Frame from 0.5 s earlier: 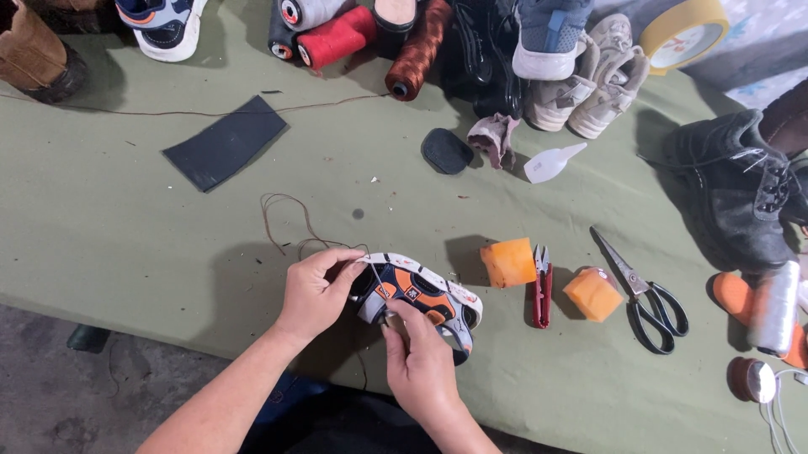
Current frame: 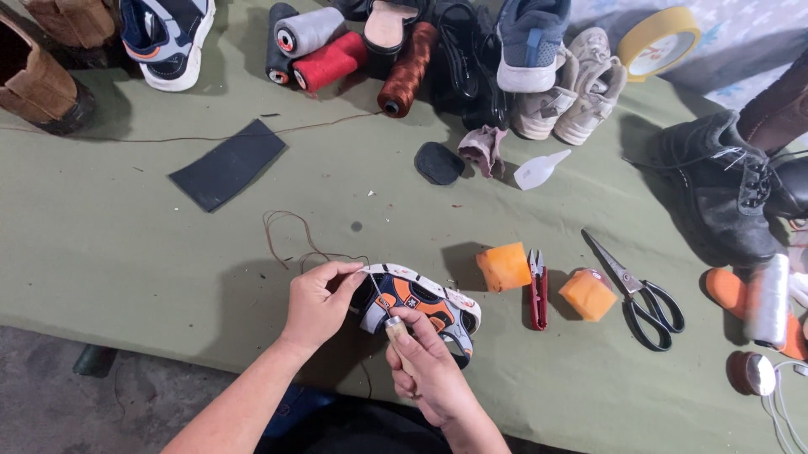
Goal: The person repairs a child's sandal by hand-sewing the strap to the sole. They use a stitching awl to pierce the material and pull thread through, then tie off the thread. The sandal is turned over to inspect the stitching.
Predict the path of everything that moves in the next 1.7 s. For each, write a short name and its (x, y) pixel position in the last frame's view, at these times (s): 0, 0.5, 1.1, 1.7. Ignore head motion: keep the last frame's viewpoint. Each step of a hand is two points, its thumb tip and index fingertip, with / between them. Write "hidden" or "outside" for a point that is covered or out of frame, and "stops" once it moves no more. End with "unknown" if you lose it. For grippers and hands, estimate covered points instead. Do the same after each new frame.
child's navy and orange sandal: (419, 309) (392, 286) (403, 289) (403, 289)
wooden-handled stitching awl: (395, 328) (403, 350) (509, 326) (494, 326)
brown sewing thread: (308, 242) (324, 237) (330, 243) (330, 243)
left hand: (361, 274)/(364, 269) (338, 261)/(344, 250) (344, 322)/(333, 299) (340, 337)/(331, 332)
right hand: (398, 332)/(390, 316) (404, 371)/(399, 346) (497, 342)/(515, 312) (371, 345)/(372, 327)

